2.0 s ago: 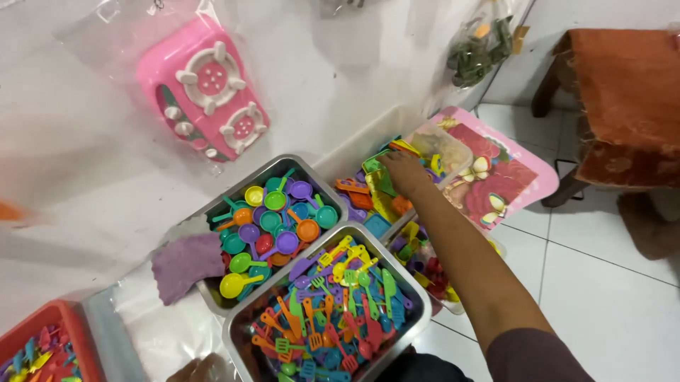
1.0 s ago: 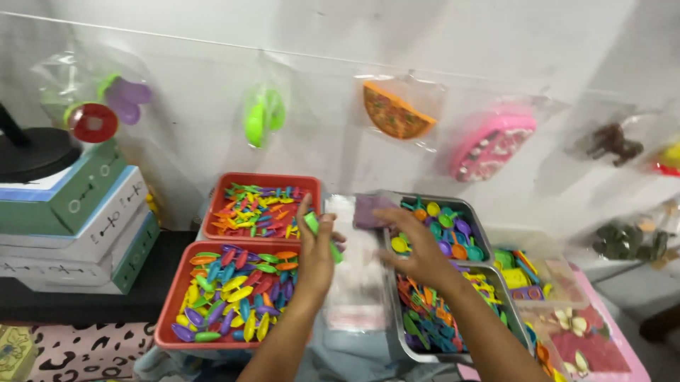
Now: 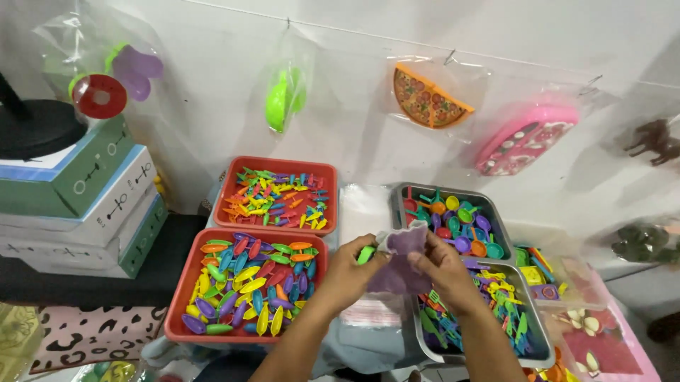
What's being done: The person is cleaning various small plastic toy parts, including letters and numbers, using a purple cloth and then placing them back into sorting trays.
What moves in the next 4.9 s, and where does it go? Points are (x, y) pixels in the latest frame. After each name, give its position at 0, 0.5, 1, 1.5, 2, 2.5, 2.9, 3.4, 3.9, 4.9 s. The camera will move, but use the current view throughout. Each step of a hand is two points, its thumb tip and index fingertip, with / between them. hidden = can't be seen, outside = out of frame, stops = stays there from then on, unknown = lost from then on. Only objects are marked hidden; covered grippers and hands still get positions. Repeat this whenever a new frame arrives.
purple cloth: (402, 260) (430, 244) (405, 248) (397, 243) (396, 243) (400, 246) (403, 235) (399, 238) (393, 240) (394, 246)
small green toy stove: (365, 255) (385, 255) (376, 274) stops
left hand: (388, 256)/(385, 259) (385, 265)/(376, 236) (394, 236)/(395, 237) (390, 230)/(390, 232) (387, 231)/(388, 231) (391, 237)/(388, 228) (394, 235)/(386, 230) (387, 234)/(393, 230) (392, 237)/(374, 234) (390, 252)/(393, 241)
right hand: (408, 256)/(405, 236) (434, 239)/(439, 233) (410, 242)/(410, 231) (398, 235)/(398, 227) (398, 235)/(401, 225) (398, 241)/(413, 211) (402, 230)/(411, 215) (399, 233)/(407, 218) (401, 232)/(408, 216) (396, 245)/(399, 234)

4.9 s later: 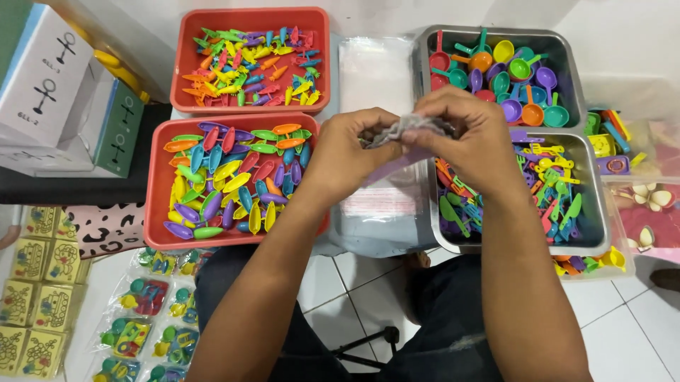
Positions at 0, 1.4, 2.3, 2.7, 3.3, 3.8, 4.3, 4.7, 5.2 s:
purple cloth: (406, 143) (426, 123) (427, 112) (434, 110) (443, 108) (441, 104) (389, 127) (370, 122) (392, 115)
small green toy stove: (373, 187) (373, 187) (386, 153) (378, 116) (369, 112) (379, 117) (365, 97) (353, 80) (357, 89)
left hand: (399, 151)/(404, 136) (391, 166)/(391, 107) (360, 164)/(366, 119) (381, 137)/(369, 88) (375, 114)/(353, 72) (357, 97)/(371, 78) (352, 101)/(367, 79) (329, 89)/(371, 78) (351, 96)/(382, 72)
right hand: (409, 141)/(414, 125) (430, 119)/(441, 104) (443, 96)/(465, 73) unknown

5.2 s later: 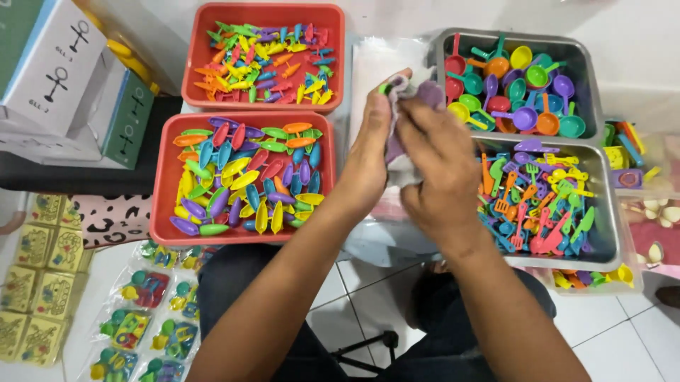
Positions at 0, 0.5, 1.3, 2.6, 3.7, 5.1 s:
purple cloth: (412, 117) (397, 147) (409, 147) (382, 172) (391, 159) (393, 162)
small green toy stove: (385, 90) (385, 99) (391, 112) (364, 109) (377, 108) (381, 111)
left hand: (373, 96)/(403, 72) (368, 95)/(399, 78) (385, 118)/(412, 84) (332, 105)/(369, 59) (338, 113)/(381, 68) (360, 115)/(399, 83)
right hand: (405, 160)/(391, 123) (401, 179)/(378, 146) (413, 151)/(398, 132) (369, 179)/(365, 170) (389, 170)/(386, 157) (391, 172)/(379, 157)

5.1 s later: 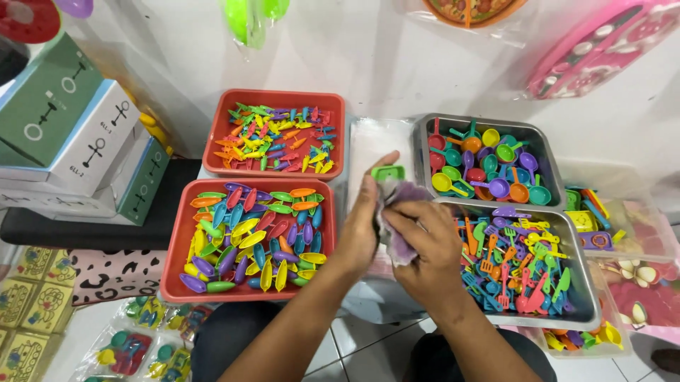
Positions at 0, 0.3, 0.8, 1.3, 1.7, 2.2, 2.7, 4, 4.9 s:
purple cloth: (399, 218) (402, 211) (433, 196) (433, 206) (371, 211) (401, 205) (388, 216) (377, 221) (394, 214)
small green toy stove: (388, 175) (387, 173) (388, 194) (378, 200) (353, 173) (365, 174) (377, 175) (364, 175) hidden
left hand: (371, 178)/(401, 152) (376, 181)/(399, 154) (388, 182)/(378, 152) (370, 182)/(378, 156) (321, 175)/(365, 143) (370, 197)/(396, 204) (360, 187)/(381, 147) (341, 182)/(369, 149) (367, 196)/(410, 212)
right hand: (397, 226)/(387, 213) (400, 221)/(388, 208) (434, 200)/(424, 186) (430, 198)/(434, 195) (376, 255)/(368, 208) (394, 235)/(394, 190) (386, 247)/(377, 209) (369, 248)/(367, 208) (387, 237)/(383, 199)

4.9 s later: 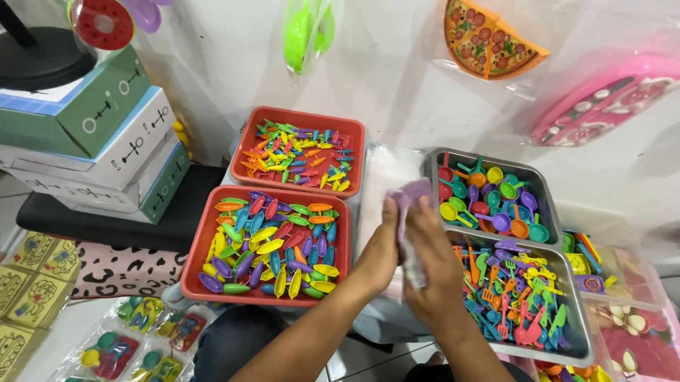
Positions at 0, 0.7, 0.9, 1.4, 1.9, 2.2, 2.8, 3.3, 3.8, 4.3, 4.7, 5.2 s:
purple cloth: (411, 223) (373, 236) (379, 239) (401, 229) (409, 221) (412, 229) (386, 227) (367, 239) (376, 225) (407, 218) (391, 219) (454, 226)
small green toy stove: hidden (358, 192) (355, 194) hidden hidden hidden (386, 192) (356, 199) (369, 193) (388, 207) (403, 217) (420, 229)
left hand: (387, 206)/(422, 225) (329, 175)/(363, 156) (324, 175)/(362, 153) (384, 213)/(408, 179) (387, 226)/(389, 203) (392, 210)/(400, 253) (351, 183)/(399, 180) (322, 181)/(362, 177) (345, 189)/(386, 170) (368, 211)/(398, 215) (365, 211)/(388, 225) (405, 212)/(409, 220)
right hand: (403, 244)/(403, 208) (366, 283)/(363, 247) (382, 275)/(378, 233) (390, 260)/(395, 218) (401, 254)/(404, 211) (404, 255)/(408, 214) (379, 265)/(377, 221) (360, 283)/(356, 238) (371, 268)/(368, 224) (388, 247)/(392, 203) (381, 260)/(388, 207) (458, 223)/(450, 212)

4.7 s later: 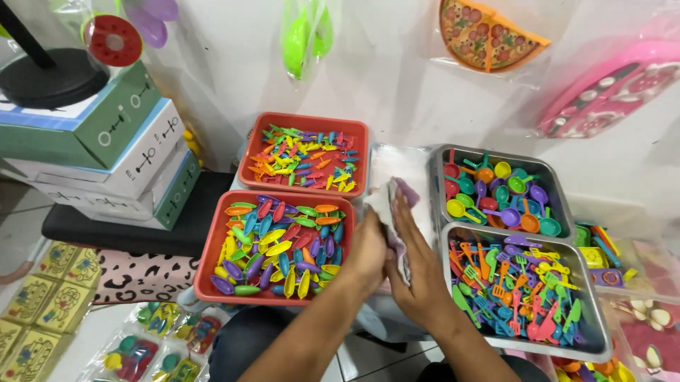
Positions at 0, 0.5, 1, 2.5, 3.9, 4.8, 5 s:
purple cloth: (393, 218) (455, 222) (509, 207) (431, 224) (422, 209) (414, 216) (407, 219)
small green toy stove: (405, 216) (424, 227) (421, 223) (405, 219) (374, 244) (376, 229) (393, 189)
left hand: (369, 212)/(392, 224) (408, 210)/(413, 219) (401, 202)/(429, 222) (396, 198)/(411, 179) (367, 216)/(372, 221) (368, 196)/(387, 190) (380, 201)/(408, 183)
right hand: (385, 258)/(390, 206) (459, 219)/(451, 209) (518, 202)/(524, 198) (434, 234)/(432, 204) (415, 248)/(416, 211) (406, 256)/(406, 226) (397, 266)/(396, 232)

